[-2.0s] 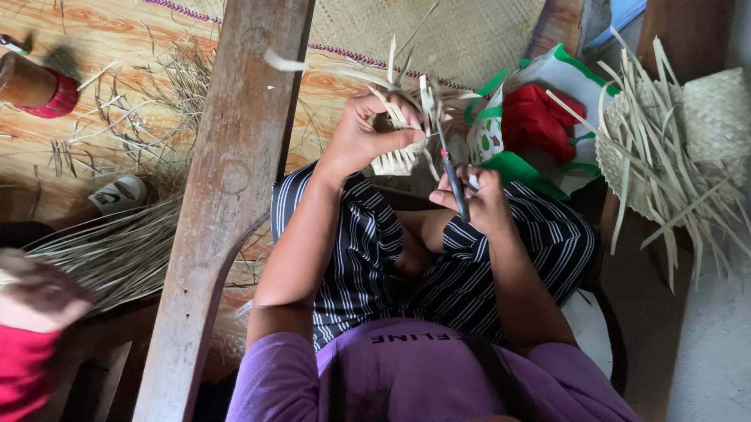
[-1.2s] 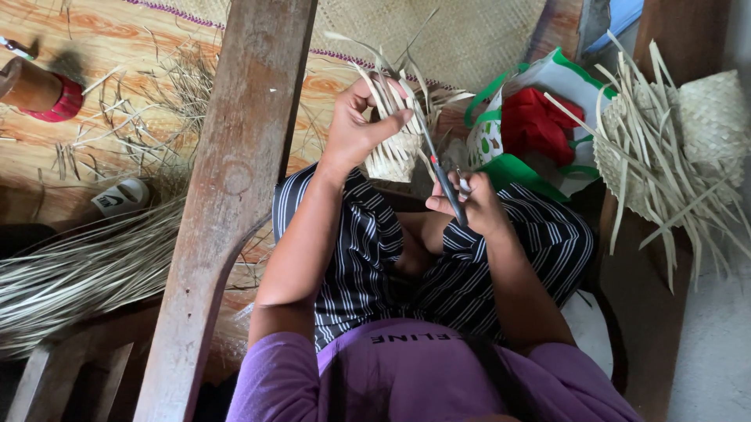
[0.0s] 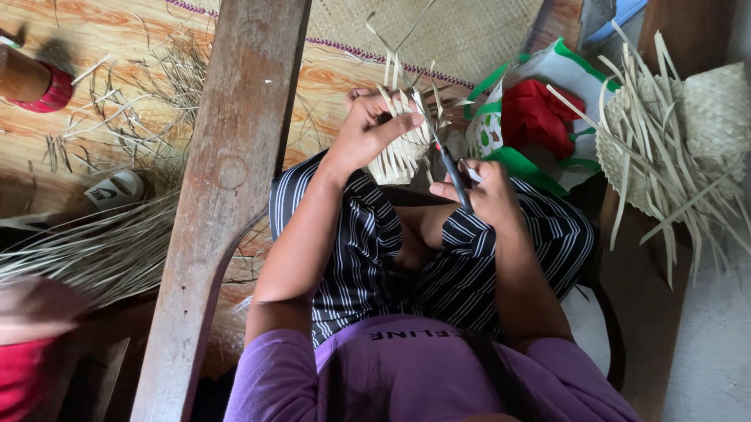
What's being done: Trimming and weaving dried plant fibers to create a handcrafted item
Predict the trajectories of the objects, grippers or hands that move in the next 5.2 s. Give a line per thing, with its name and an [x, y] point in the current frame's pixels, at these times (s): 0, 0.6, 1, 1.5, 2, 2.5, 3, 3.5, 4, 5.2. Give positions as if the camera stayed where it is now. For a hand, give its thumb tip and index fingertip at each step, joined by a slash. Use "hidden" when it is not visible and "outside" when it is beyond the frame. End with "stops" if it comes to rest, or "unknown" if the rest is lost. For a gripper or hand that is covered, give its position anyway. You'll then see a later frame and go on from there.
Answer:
black-handled scissors: [441, 149] [443, 149] [463, 146] [437, 160] [447, 151] [448, 151] [445, 146] [446, 145] [450, 143] [493, 125]
left hand: [421, 122]/[419, 121] [424, 123]/[422, 121] [429, 138]/[417, 119] [426, 125]/[409, 91] [426, 120]/[423, 108] [426, 122]/[426, 73] [432, 126]/[418, 124] [434, 129]/[429, 120] [431, 128]/[429, 96] [434, 135]/[427, 83]
right hand: [435, 191]/[448, 190] [437, 189]/[457, 190] [443, 191]/[452, 184] [430, 201]/[444, 195] [440, 193]/[450, 192] [439, 193]/[452, 193] [434, 185]/[448, 188] [434, 185]/[446, 184] [434, 184]/[446, 180] [448, 160]/[453, 153]

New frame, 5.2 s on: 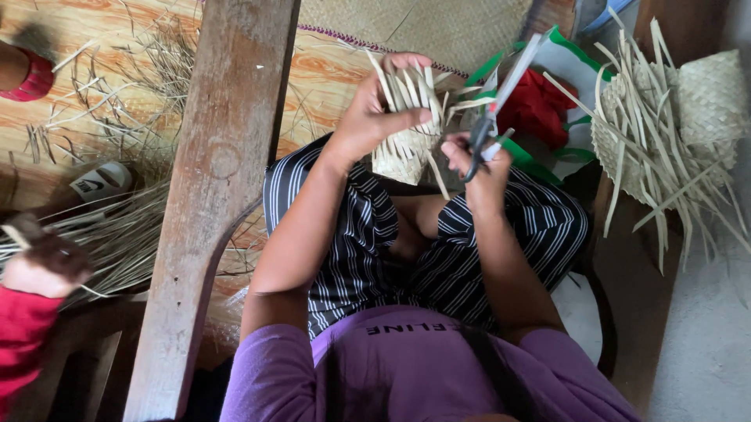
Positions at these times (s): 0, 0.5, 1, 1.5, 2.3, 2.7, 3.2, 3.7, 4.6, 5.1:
small woven fiber basket: [406, 138] [348, 146] [331, 155] [332, 154] [329, 155] [334, 151] [344, 148] [315, 162] [336, 171] [341, 165]
black-handled scissors: [492, 110] [439, 125] [387, 167] [396, 161] [397, 158] [408, 153] [419, 146] [392, 101] [412, 118] [421, 130]
left hand: [433, 119]/[426, 65] [360, 109]/[357, 58] [340, 120]/[344, 67] [353, 115]/[358, 64] [351, 115]/[355, 66] [347, 118]/[354, 66] [366, 140]/[362, 73] [317, 150]/[305, 70] [332, 176]/[309, 165] [342, 159]/[316, 158]
right hand: [446, 146]/[451, 139] [403, 163]/[409, 149] [384, 205]/[412, 188] [390, 195]/[435, 189] [391, 191]/[437, 186] [400, 192]/[421, 191] [406, 189]/[408, 179] [361, 161]/[368, 139] [362, 173]/[379, 148] [365, 176]/[382, 158]

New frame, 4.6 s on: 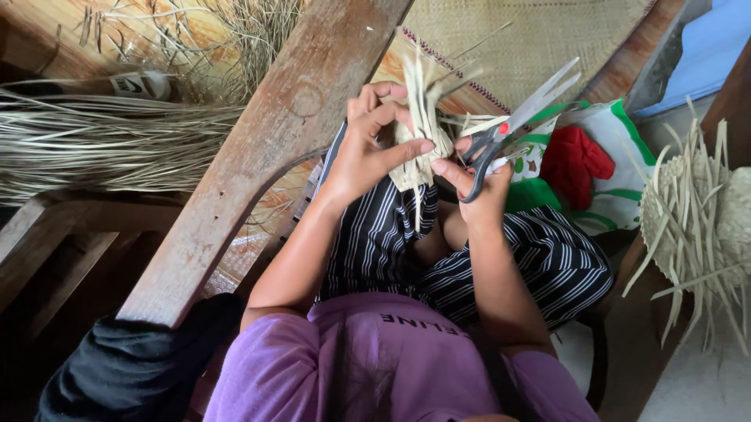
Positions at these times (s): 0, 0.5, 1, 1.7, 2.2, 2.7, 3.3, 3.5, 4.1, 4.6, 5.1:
small woven fiber basket: [422, 150] [429, 147] [428, 149] [445, 151] [438, 151] [439, 153] [438, 151] [433, 144] [419, 144] [415, 145] [420, 150]
black-handled scissors: [502, 129] [509, 142] [506, 147] [454, 174] [452, 163] [456, 153] [456, 150] [475, 143] [454, 170] [432, 179] [439, 168]
left hand: [434, 150]/[415, 133] [444, 139]/[420, 130] [441, 143]/[432, 142] [453, 143]/[432, 140] [450, 128]/[436, 131] [453, 133]/[435, 134] [448, 134]/[433, 135] [438, 143]/[417, 126] [417, 154]/[400, 133] [420, 142]/[408, 137] [430, 135]/[413, 142]
right hand: [435, 163]/[459, 146] [439, 166]/[461, 155] [434, 168]/[457, 155] [425, 217]/[428, 197] [425, 202]/[431, 188] [424, 190]/[435, 195] [418, 183]/[430, 197] [431, 179]/[436, 190] [419, 210]/[421, 202] [405, 221]/[411, 208] [411, 207]/[420, 200]

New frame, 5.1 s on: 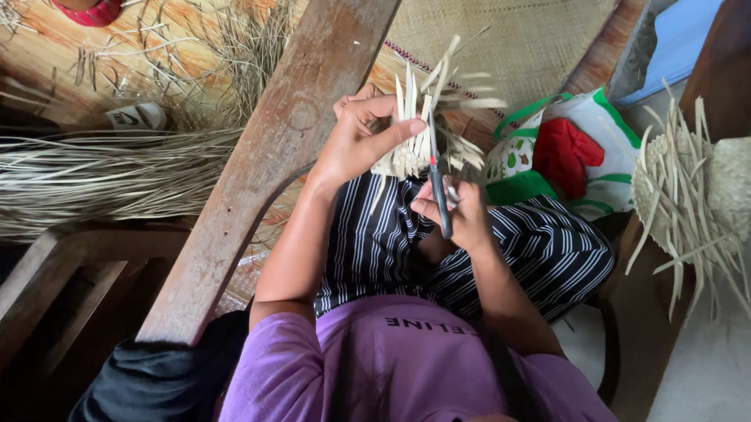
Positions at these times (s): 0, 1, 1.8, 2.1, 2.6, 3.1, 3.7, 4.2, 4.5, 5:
small woven fiber basket: [415, 145] [420, 149] [418, 145] [416, 143] [400, 149] [409, 149] [422, 155] stops
black-handled scissors: [434, 163] [438, 157] [451, 150] [481, 151] [461, 105] [496, 111] [447, 157] [448, 155] [447, 154] [456, 151]
left hand: [423, 130]/[407, 139] [434, 137]/[408, 147] [431, 158]/[404, 139] [421, 153]/[405, 142] [413, 132]/[417, 98] [430, 132]/[417, 126] [451, 131]/[439, 124] [453, 136]/[431, 139] [452, 137]/[425, 147] [455, 139]/[429, 148]
right hand: [412, 203]/[419, 196] [414, 194]/[427, 194] [416, 188]/[424, 192] [425, 176]/[439, 156] [414, 143]/[426, 141] [427, 141]/[437, 143] [420, 202]/[429, 193] [425, 197]/[432, 196] [427, 198]/[439, 196] [430, 194]/[443, 195]

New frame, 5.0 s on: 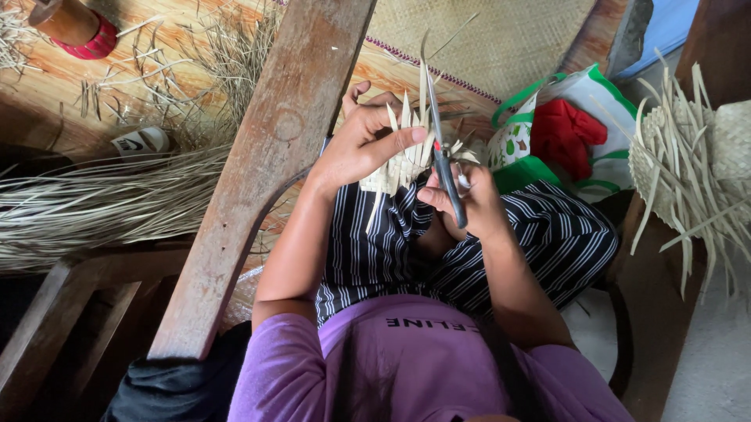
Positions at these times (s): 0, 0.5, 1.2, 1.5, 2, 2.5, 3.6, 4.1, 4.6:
small woven fiber basket: [399, 159] [396, 160] [398, 160] [398, 160] [397, 161] [395, 161] [393, 160] [385, 151] [373, 154]
black-handled scissors: [438, 147] [443, 158] [436, 155] [432, 155] [433, 152] [431, 152] [469, 144] [504, 121] [433, 145]
left hand: [429, 136]/[406, 147] [428, 137]/[415, 129] [431, 135]/[416, 133] [429, 138]/[413, 139] [428, 138]/[411, 142] [425, 138]/[410, 143] [421, 152]/[405, 141] [402, 132]/[386, 125] [390, 125]/[389, 122]
right hand: [416, 192]/[430, 191] [417, 207]/[424, 211] [414, 198]/[428, 196] [414, 197]/[427, 197] [413, 196]/[428, 199] [412, 193]/[427, 197] [439, 185]/[448, 204] [449, 161]/[453, 146] [418, 190]/[438, 188]

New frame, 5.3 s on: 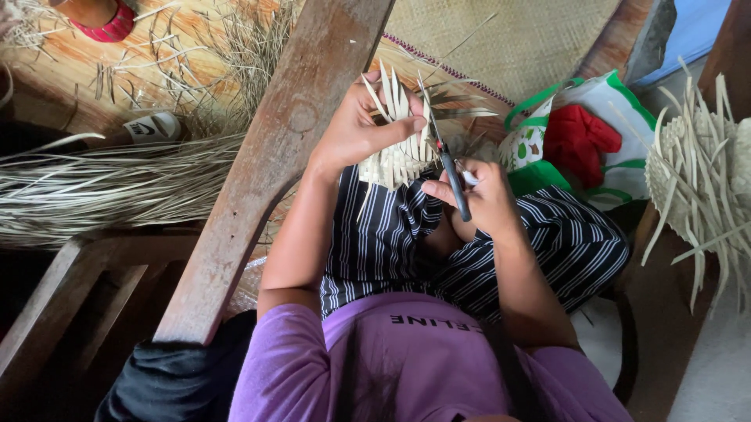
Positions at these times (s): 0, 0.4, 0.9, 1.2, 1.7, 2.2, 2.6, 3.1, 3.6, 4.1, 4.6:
small woven fiber basket: [397, 150] [393, 154] [392, 154] [390, 155] [377, 165] [375, 168] [382, 163] [408, 148] [439, 117] [448, 102] [424, 113]
black-handled scissors: [439, 144] [438, 143] [439, 144] [439, 143] [457, 153] [456, 151] [437, 123] [478, 87] [513, 57] [489, 58] [491, 46]
left hand: [423, 120]/[421, 119] [421, 116]/[418, 120] [420, 117]/[414, 123] [421, 117]/[414, 135] [375, 169]/[374, 139] [387, 170]/[380, 130] [396, 158]/[394, 110] [409, 90]/[394, 129] [454, 107]/[453, 63] [496, 61]/[491, 3] [437, 116]/[395, 45]
right hand: [426, 187]/[445, 189] [425, 187]/[444, 191] [425, 187]/[444, 191] [423, 189]/[445, 191] [404, 190]/[421, 166] [408, 183]/[424, 166] [404, 170]/[439, 175] [436, 146]/[447, 139] [466, 117]/[489, 113] [461, 107]/[480, 100] [463, 115]/[466, 98]

